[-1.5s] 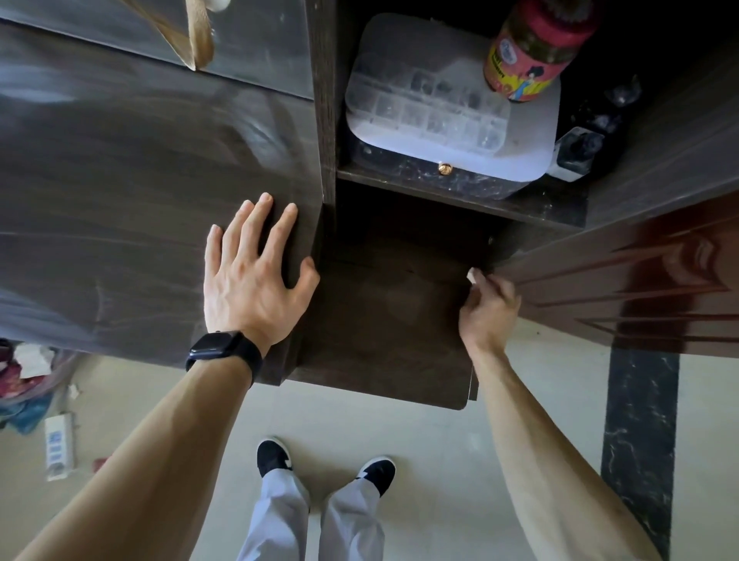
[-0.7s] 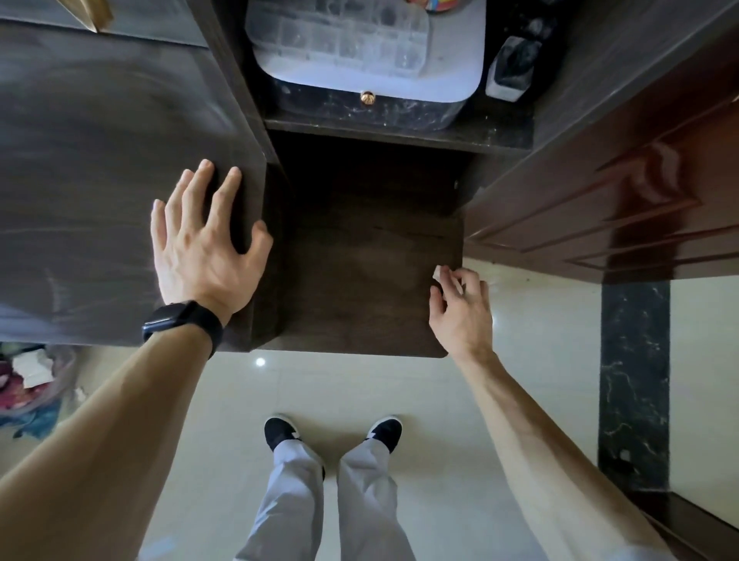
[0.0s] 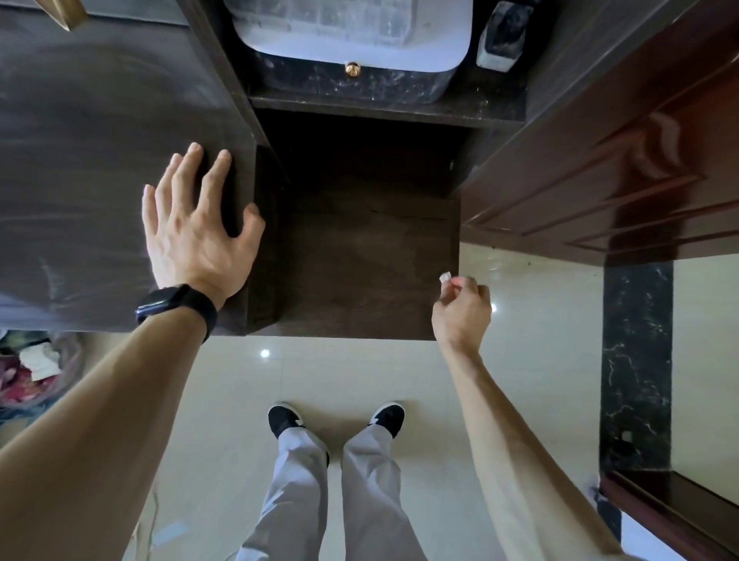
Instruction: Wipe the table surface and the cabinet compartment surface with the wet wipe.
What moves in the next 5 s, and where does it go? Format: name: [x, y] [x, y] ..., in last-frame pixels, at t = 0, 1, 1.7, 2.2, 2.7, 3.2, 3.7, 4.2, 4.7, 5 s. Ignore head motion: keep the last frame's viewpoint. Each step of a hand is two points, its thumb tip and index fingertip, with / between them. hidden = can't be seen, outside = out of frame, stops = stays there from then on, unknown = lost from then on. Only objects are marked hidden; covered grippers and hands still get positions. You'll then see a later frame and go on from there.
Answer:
white wet wipe: [446, 279] [443, 353] [351, 297] [332, 311] [271, 340] [257, 355] [221, 330] [309, 337] [299, 343] [278, 323]
right hand: [449, 282]/[450, 287] [447, 340]/[447, 349] [365, 304]/[355, 291] [352, 312]/[337, 299] [292, 359]/[276, 338] [265, 360]/[264, 356] [236, 328]/[236, 336] [317, 344]/[314, 348] [303, 354]/[301, 354] [279, 340]/[280, 316]

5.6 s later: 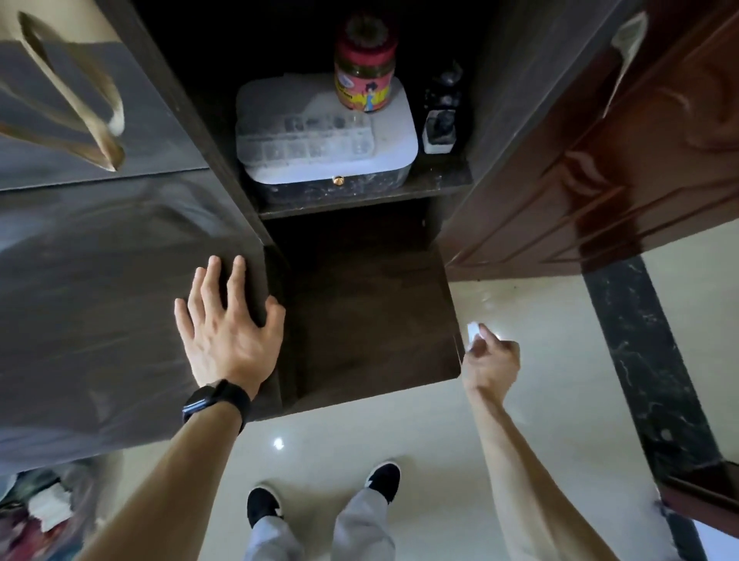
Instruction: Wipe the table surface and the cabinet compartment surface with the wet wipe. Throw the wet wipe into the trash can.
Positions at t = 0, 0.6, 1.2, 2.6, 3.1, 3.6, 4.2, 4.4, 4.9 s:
white wet wipe: [473, 333] [478, 432] [438, 227] [427, 282] [422, 392] [303, 429] outside outside hidden
left hand: [266, 301]/[233, 262] [269, 300]/[232, 263] [267, 297]/[230, 261] [266, 298]/[230, 261] [266, 303]/[233, 268] [273, 385]/[253, 349] outside/[372, 530] outside unknown
right hand: [476, 344]/[475, 329] [484, 425]/[480, 425] [445, 223]/[450, 229] [433, 294]/[433, 281] [435, 400]/[422, 384] [319, 440]/[297, 423] outside outside unknown

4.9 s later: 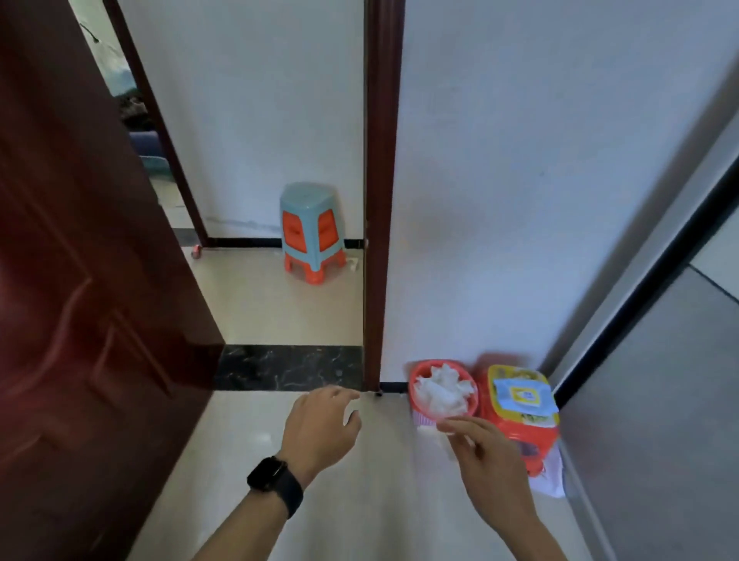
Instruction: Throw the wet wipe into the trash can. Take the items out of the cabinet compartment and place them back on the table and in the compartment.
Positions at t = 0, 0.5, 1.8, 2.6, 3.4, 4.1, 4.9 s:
white wet wipe: [445, 437] [510, 348] hidden hidden hidden hidden hidden
left hand: [360, 406]/[361, 386] [437, 327]/[437, 324] [415, 264]/[404, 253] outside outside outside outside
right hand: [453, 443]/[436, 433] [505, 353]/[506, 341] [452, 270]/[444, 272] [194, 387]/[161, 389] outside outside outside

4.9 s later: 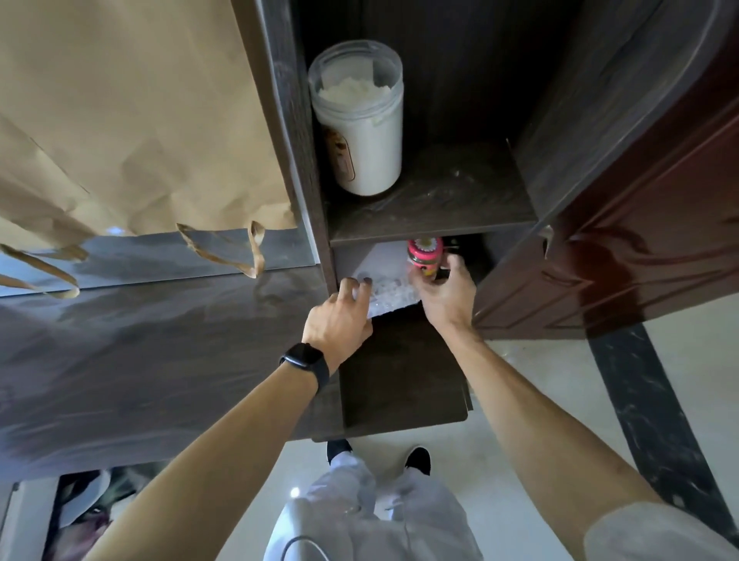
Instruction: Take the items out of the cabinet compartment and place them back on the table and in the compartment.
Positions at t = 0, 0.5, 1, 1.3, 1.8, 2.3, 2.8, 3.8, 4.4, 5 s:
small jar with pink lid: [425, 257] [448, 396] [434, 384] [416, 385] stops
clear plastic compartment case: [390, 296] [399, 398] [400, 359] [405, 346] stops
white-lidded storage box: [387, 275] [387, 275] [387, 275] [387, 275] [387, 275] [387, 275] [389, 271] [149, 350] [131, 311] [130, 313]
left hand: [364, 317]/[363, 279] [384, 421]/[375, 395] [387, 376]/[383, 350] [392, 358]/[392, 331] [384, 377]/[380, 343] [352, 334]/[317, 288] [360, 329]/[320, 264] [99, 371]/[103, 377] [78, 327]/[85, 329] [251, 380]/[252, 359]
right hand: [408, 268]/[431, 266] [430, 409]/[449, 399] [422, 396]/[440, 375] [406, 399]/[420, 372] [429, 411]/[446, 377] [425, 301]/[444, 287] [429, 283]/[435, 288] [257, 401]/[274, 356] [248, 409]/[264, 361] [282, 370]/[290, 347]

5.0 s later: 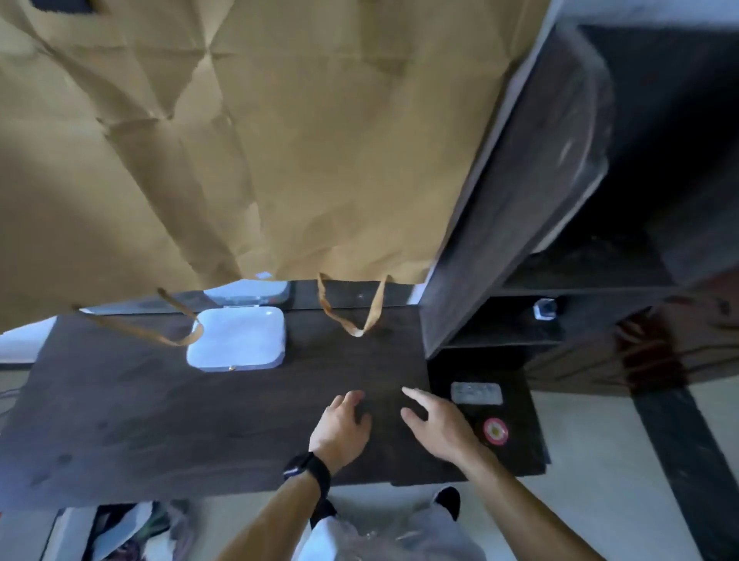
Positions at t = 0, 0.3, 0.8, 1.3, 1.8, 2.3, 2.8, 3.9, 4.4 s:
small square glass bottle: [545, 309] [545, 309] [547, 307] [597, 395] [617, 415] [545, 413] [407, 387] [398, 330] [398, 330]
dark glass perfume bottle: hidden hidden hidden [542, 301] [548, 299] [491, 393] [347, 378] [366, 332] [366, 332]
left hand: [365, 415]/[360, 394] [500, 384]/[491, 355] [517, 370]/[514, 332] [555, 312]/[518, 292] [568, 313]/[530, 290] [505, 413]/[478, 376] [360, 391]/[339, 371] [357, 364]/[342, 340] [391, 422]/[376, 384]
right hand: [404, 407]/[403, 385] [541, 371]/[545, 356] [538, 313]/[559, 315] [592, 395]/[599, 402] [612, 417]/[619, 420] [539, 420]/[547, 416] [398, 394]/[411, 394] [396, 367]/[406, 357] [446, 415]/[435, 394]

